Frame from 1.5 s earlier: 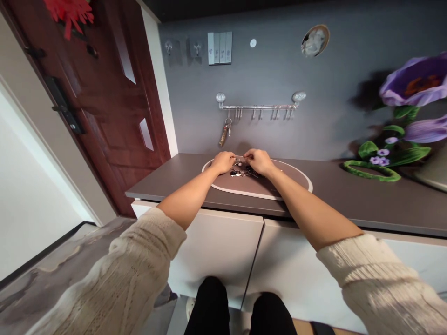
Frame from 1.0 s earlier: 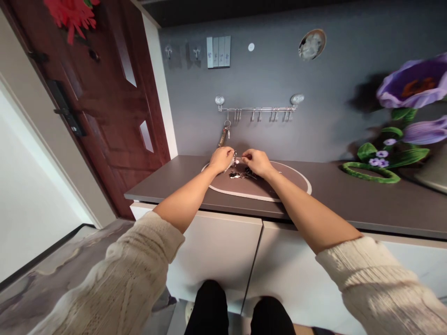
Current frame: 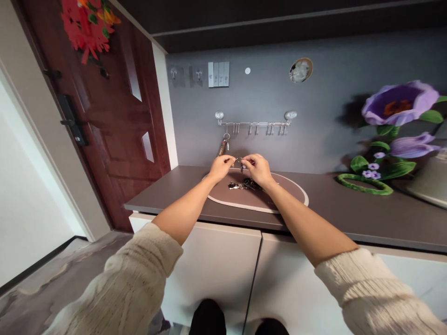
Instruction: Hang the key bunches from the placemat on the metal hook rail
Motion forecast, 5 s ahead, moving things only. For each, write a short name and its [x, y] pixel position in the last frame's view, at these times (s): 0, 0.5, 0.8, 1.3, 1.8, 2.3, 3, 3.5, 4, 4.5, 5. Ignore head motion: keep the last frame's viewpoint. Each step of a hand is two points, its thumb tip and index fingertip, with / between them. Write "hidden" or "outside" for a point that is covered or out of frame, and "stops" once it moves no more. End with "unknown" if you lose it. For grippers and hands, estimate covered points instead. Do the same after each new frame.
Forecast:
key bunch with pink loop strap: [240, 164] [242, 167] [240, 172] [240, 170] [238, 169] [236, 146] [228, 141] [229, 145] stops
left hand: [235, 159]/[237, 161] [240, 163]/[241, 165] [243, 165]/[243, 164] [240, 160]/[240, 160] [239, 159]/[240, 159] [222, 153]/[226, 158] [219, 152]/[223, 156] [219, 153]/[223, 156] [221, 153]/[225, 158] [234, 157]/[236, 158] [236, 175]/[236, 176]
right hand: [243, 161]/[242, 162] [248, 157]/[246, 159] [246, 157]/[244, 160] [242, 158]/[243, 161] [242, 156]/[244, 161] [242, 135]/[241, 138] [236, 133]/[235, 133] [237, 137]/[236, 138] [241, 142]/[241, 140] [254, 152]/[253, 149] [246, 175]/[243, 174]

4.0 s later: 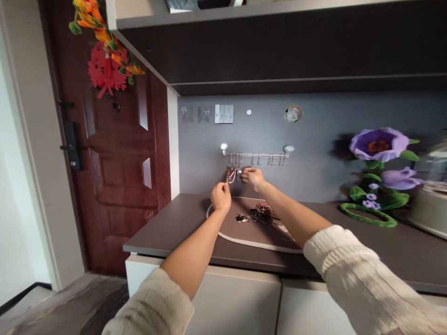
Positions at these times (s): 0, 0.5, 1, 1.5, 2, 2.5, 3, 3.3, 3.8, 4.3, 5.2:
small black-headed key bunch: hidden hidden hidden [249, 215] [249, 215] [245, 211] [245, 209] [248, 211] [250, 205] [253, 187] [239, 167]
left hand: [226, 184]/[229, 188] [239, 187]/[241, 188] [242, 206]/[242, 207] [242, 215]/[241, 216] [242, 216]/[239, 216] [244, 204]/[241, 204] [246, 201]/[242, 202] [249, 202]/[244, 203] [248, 199]/[244, 200] [236, 193]/[237, 195] [231, 192]/[234, 193]
right hand: [244, 172]/[244, 170] [258, 183]/[257, 180] [252, 206]/[249, 205] [252, 208]/[249, 208] [252, 208]/[249, 208] [249, 211]/[247, 211] [248, 207]/[246, 204] [249, 205]/[249, 205] [253, 200]/[252, 201] [254, 181]/[255, 183] [241, 163]/[242, 163]

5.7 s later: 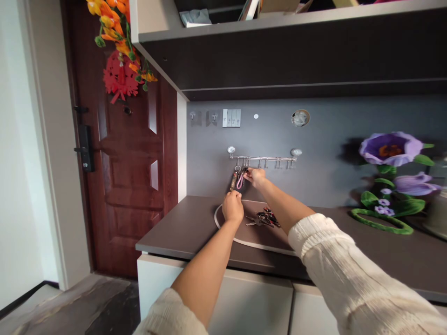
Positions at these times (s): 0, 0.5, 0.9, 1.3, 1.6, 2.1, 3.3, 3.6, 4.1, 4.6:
silver key bunch: [253, 222] [253, 222] [253, 222] [253, 222] [257, 225] [258, 222] [257, 208] [257, 208] [259, 210] [263, 214]
left hand: [239, 195]/[242, 196] [242, 198]/[243, 199] [246, 203]/[246, 203] [253, 214]/[252, 214] [257, 225]/[255, 223] [256, 220]/[256, 222] [256, 203]/[254, 208] [254, 202]/[253, 207] [254, 204]/[253, 208] [257, 208]/[256, 209]

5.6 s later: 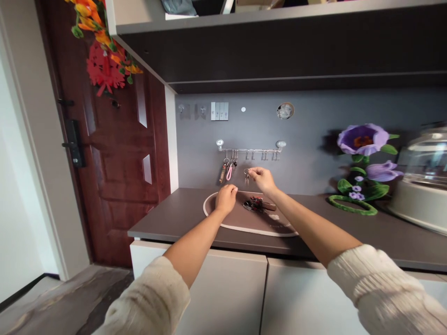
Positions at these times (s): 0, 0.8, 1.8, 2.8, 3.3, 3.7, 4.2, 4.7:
silver key bunch: [247, 177] [238, 162] [236, 168] stops
left hand: [235, 188]/[237, 192] [233, 187]/[235, 190] [233, 188]/[235, 191] [243, 201]/[246, 201] [242, 201]/[245, 201] [244, 198]/[245, 197] stops
right hand: [248, 171]/[248, 172] [241, 157]/[237, 158] [245, 159]/[242, 159] [252, 199]/[247, 198] [252, 200]/[247, 200] [249, 201]/[245, 200] [248, 199]/[245, 197] [248, 196]/[247, 198]

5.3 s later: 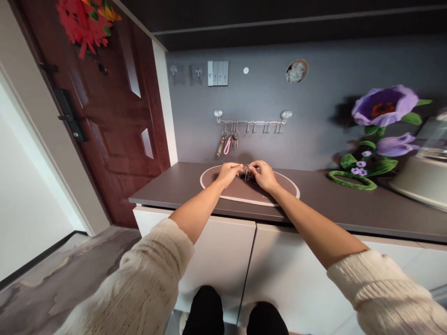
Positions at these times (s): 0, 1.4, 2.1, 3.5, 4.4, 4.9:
small ring of metal keys: [247, 173] [249, 133] [247, 138] stops
left hand: [242, 165]/[244, 170] [241, 165]/[241, 172] [242, 164]/[243, 171] [246, 172]/[248, 171] [250, 181]/[248, 182] [246, 174]/[248, 173]
right hand: [250, 167]/[248, 169] [254, 133]/[250, 134] [252, 136]/[249, 137] [263, 169]/[262, 168] [263, 173]/[260, 173] [263, 173]/[260, 173]

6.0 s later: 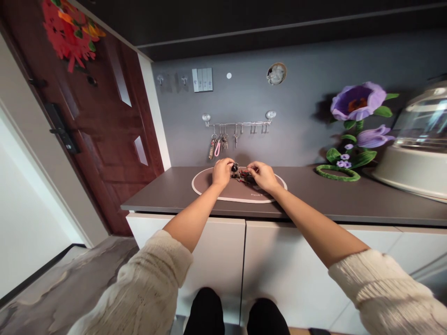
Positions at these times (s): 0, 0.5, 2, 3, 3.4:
key bunch with black fob and large ring: [235, 169] [237, 171] [241, 173] [247, 170] [252, 169]
left hand: [231, 164]/[235, 163] [234, 165]/[238, 165] [234, 165]/[242, 163] [240, 168]/[245, 166] [239, 166]/[243, 166]
right hand: [250, 169]/[247, 170] [248, 168]/[245, 169] [243, 167]/[241, 167] [251, 159]/[251, 163] [256, 153]/[254, 157]

